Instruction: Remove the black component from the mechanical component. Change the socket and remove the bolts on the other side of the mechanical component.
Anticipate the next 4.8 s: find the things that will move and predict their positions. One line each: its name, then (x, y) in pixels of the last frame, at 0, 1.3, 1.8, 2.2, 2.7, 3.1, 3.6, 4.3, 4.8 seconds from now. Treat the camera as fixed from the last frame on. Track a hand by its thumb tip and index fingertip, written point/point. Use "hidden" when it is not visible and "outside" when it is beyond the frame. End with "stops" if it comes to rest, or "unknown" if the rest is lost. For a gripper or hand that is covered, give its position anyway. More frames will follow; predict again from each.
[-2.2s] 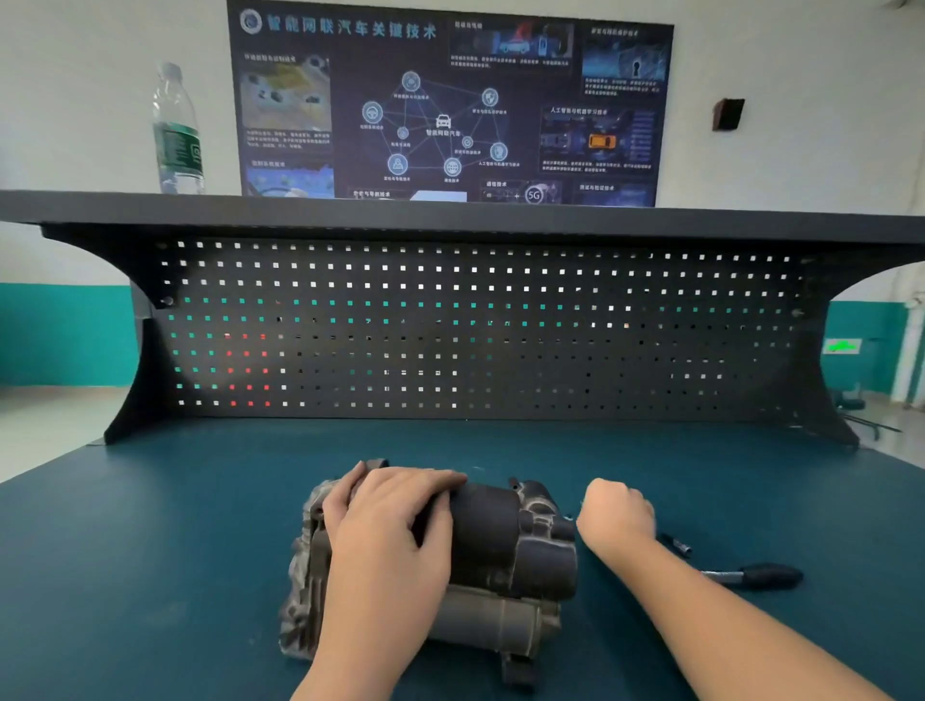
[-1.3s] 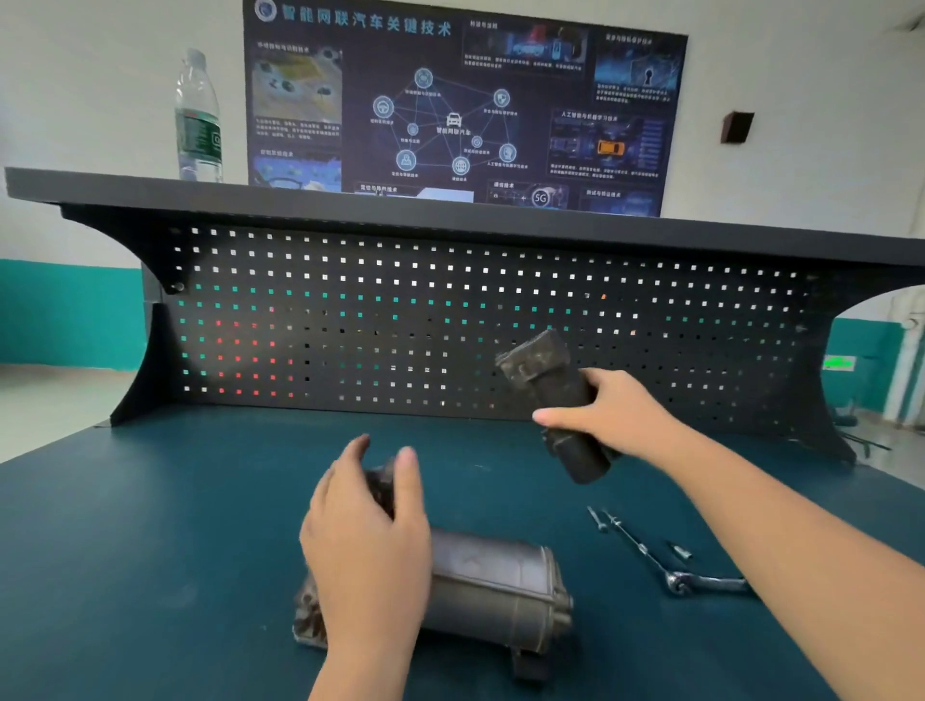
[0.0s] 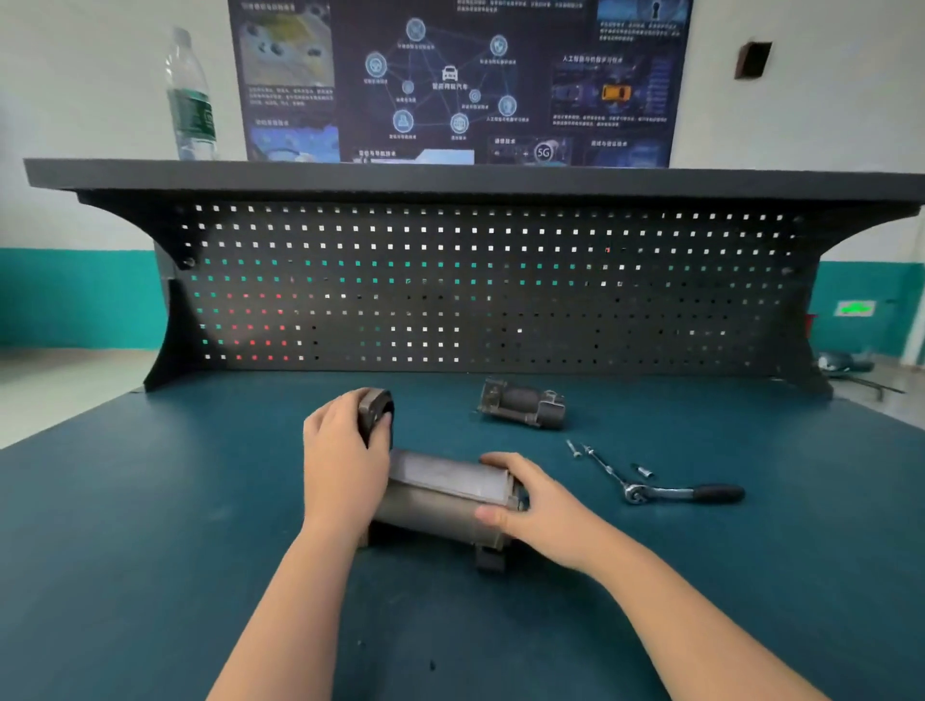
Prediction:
gray metal compressor body: (426, 491) (395, 486) stops
ratchet wrench with black handle: (685, 494) (620, 447) (612, 502) (649, 473) (647, 511) (634, 504) (610, 493) (610, 493) (635, 520)
long chrome socket extension: (601, 463) (578, 412) (532, 424) (493, 403) (527, 418) (580, 425) (631, 410) (583, 437) (563, 453)
short chrome socket bit: (588, 449) hidden hidden hidden hidden (548, 507) (520, 472) (484, 429) (505, 432)
left hand: (380, 414)/(374, 390) (547, 413)/(537, 390) (509, 429)/(501, 430) (473, 413)/(470, 420) (495, 435)/(493, 439) (563, 461)/(571, 494) (582, 459)/(580, 493) (479, 432)/(494, 414) (498, 433)/(501, 440)
right hand: (471, 507)/(474, 462) (621, 438)/(592, 430) (579, 411)/(560, 438) (616, 397)/(605, 425) (595, 471)/(623, 492) (574, 409)/(556, 432) (661, 378)/(666, 379) (589, 443)/(595, 440) (604, 504)/(638, 502)

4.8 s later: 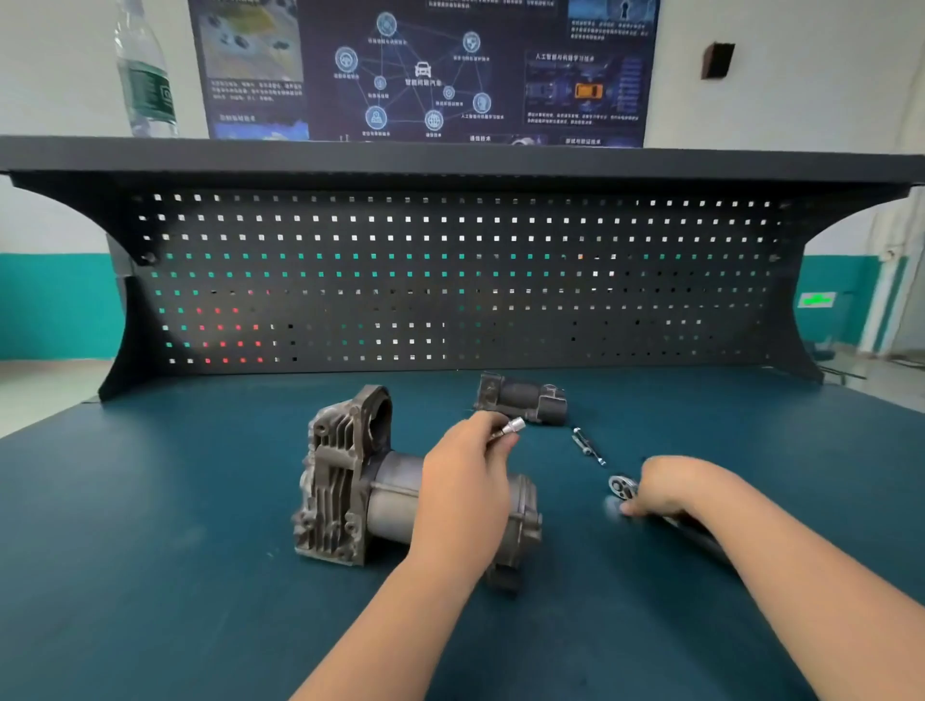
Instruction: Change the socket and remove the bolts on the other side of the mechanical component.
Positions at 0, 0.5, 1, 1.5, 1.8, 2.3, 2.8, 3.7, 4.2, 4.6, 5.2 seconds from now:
gray metal compressor body: (400, 494) (400, 494) (400, 494) (400, 494) (392, 494) (418, 478) (413, 478) (417, 486) stops
ratchet wrench with black handle: (676, 520) (629, 508) (626, 533) (634, 551) (673, 483) (617, 544) (616, 585) (604, 531) (597, 536) (579, 542) (587, 533)
short chrome socket bit: (507, 429) (508, 433) (522, 438) (536, 440) (589, 462) (505, 509) (494, 549) (488, 535) stops
left hand: (513, 429)/(517, 437) (512, 439)/(519, 436) (530, 446)/(541, 428) (536, 442)/(547, 422) (539, 473)/(516, 463) (495, 474)/(501, 487) (460, 457)/(471, 451) (519, 525)/(553, 553) (508, 530)/(548, 551) (512, 529)/(541, 536) (514, 529)/(534, 544)
right hand: (621, 502)/(654, 497) (586, 396)/(568, 441) (563, 424)/(554, 470) (571, 423)/(558, 470) (612, 383)/(628, 467) (513, 550)/(522, 536) (514, 623)/(503, 562) (551, 431)/(596, 397) (557, 438)/(561, 485) (520, 426)/(540, 453) (564, 436)/(571, 463)

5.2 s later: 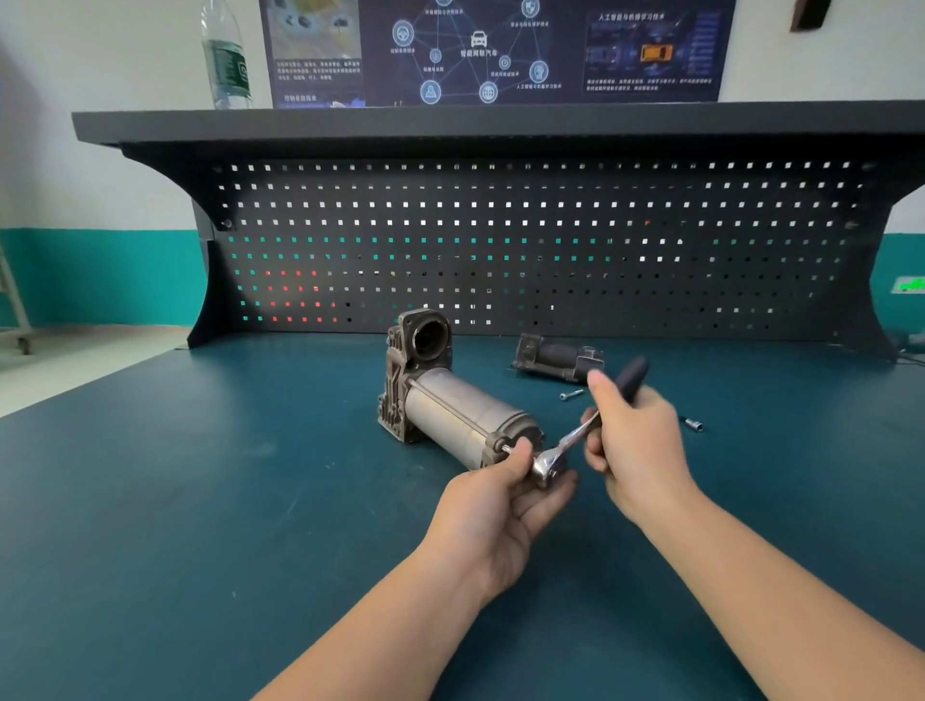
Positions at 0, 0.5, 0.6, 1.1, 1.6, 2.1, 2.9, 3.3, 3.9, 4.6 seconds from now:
ratchet wrench with black handle: (593, 419) (588, 390) (595, 383) (605, 380) (607, 386) (583, 392) (591, 388) (603, 398) (601, 407) (601, 393)
short chrome socket bit: (510, 451) (532, 436) (542, 429) (542, 432) (541, 431) (527, 436) stops
left hand: (538, 449)/(556, 464) (554, 437)/(568, 440) (565, 433)/(575, 432) (577, 428)/(590, 433) (577, 425)/(588, 433) (570, 426)/(583, 434) (564, 431)/(577, 439) (570, 430)/(578, 442) (566, 434)/(572, 442) (565, 426)/(574, 440)
right hand: (592, 374)/(597, 399) (559, 370)/(567, 364) (575, 362)/(577, 361) (602, 328)/(598, 367) (594, 357)/(596, 373) (566, 377)/(572, 388) (580, 344)/(582, 374) (604, 353)/(600, 385) (601, 363)/(596, 395) (598, 347)/(594, 379)

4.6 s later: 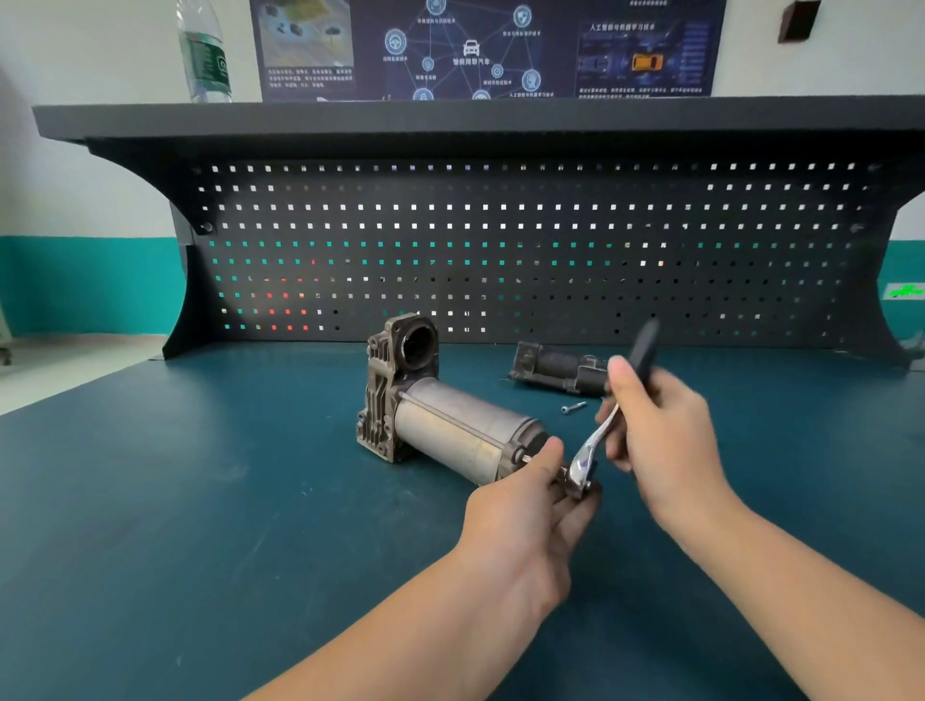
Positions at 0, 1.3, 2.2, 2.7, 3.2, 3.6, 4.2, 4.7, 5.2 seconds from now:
ratchet wrench with black handle: (614, 411) (613, 409) (596, 406) (584, 420) (617, 412) (612, 431) (610, 435) (610, 411) (578, 415)
right hand: (609, 358)/(606, 394) (606, 355)/(605, 392) (571, 379)/(579, 396) (554, 409)/(587, 421) (612, 359)/(606, 392) (608, 386)/(606, 416) (607, 390)/(605, 420) (604, 357)/(604, 390) (545, 414)/(574, 422)

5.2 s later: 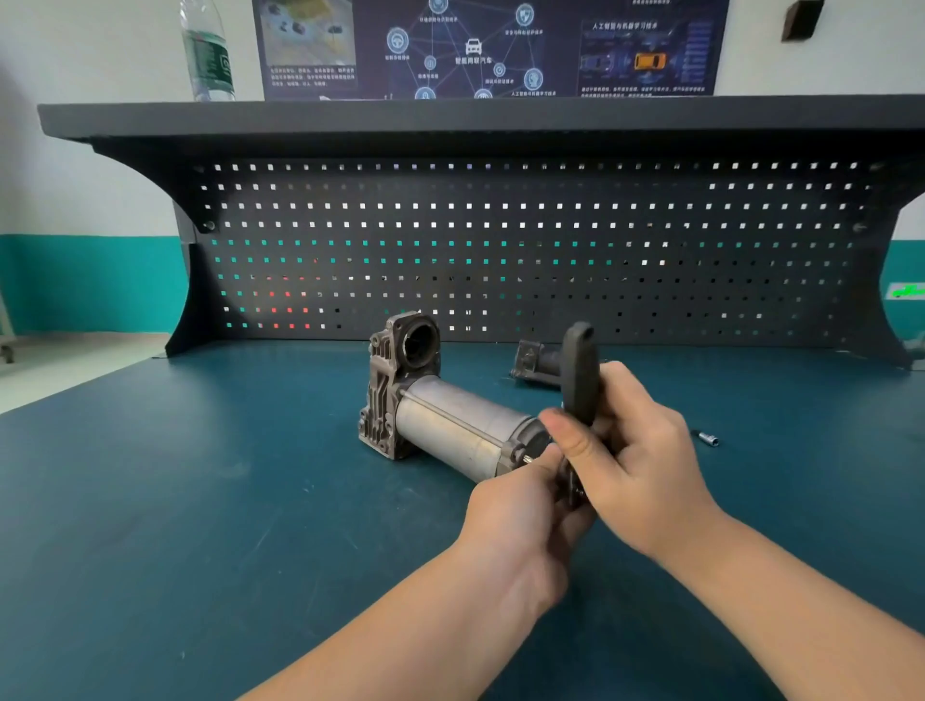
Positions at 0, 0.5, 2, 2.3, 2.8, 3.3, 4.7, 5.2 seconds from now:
ratchet wrench with black handle: (578, 412) (573, 404) (586, 399) (598, 444) (602, 400) (551, 437) (606, 409) (606, 394)
right hand: (545, 411)/(574, 419) (543, 401)/(556, 405) (561, 391)/(563, 393) (587, 411)/(598, 434) (578, 371)/(588, 413) (527, 451)/(553, 468) (589, 382)/(594, 421) (578, 377)/(579, 402)

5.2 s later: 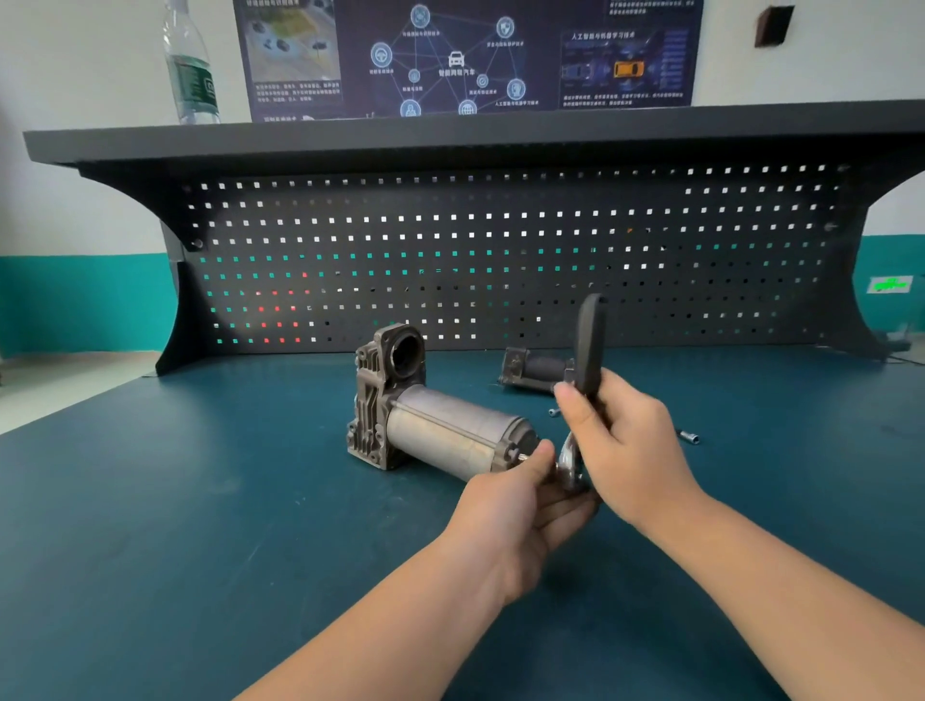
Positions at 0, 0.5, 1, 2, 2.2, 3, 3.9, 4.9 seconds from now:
ratchet wrench with black handle: (581, 397) (595, 416) (592, 435) (576, 404) (599, 417) (595, 432) (593, 425) (596, 419)
right hand: (554, 382)/(557, 406) (578, 389)/(579, 426) (578, 404)/(578, 435) (549, 396)/(558, 422) (584, 390)/(587, 427) (581, 404)/(583, 434) (577, 396)/(581, 430) (580, 393)/(586, 429)

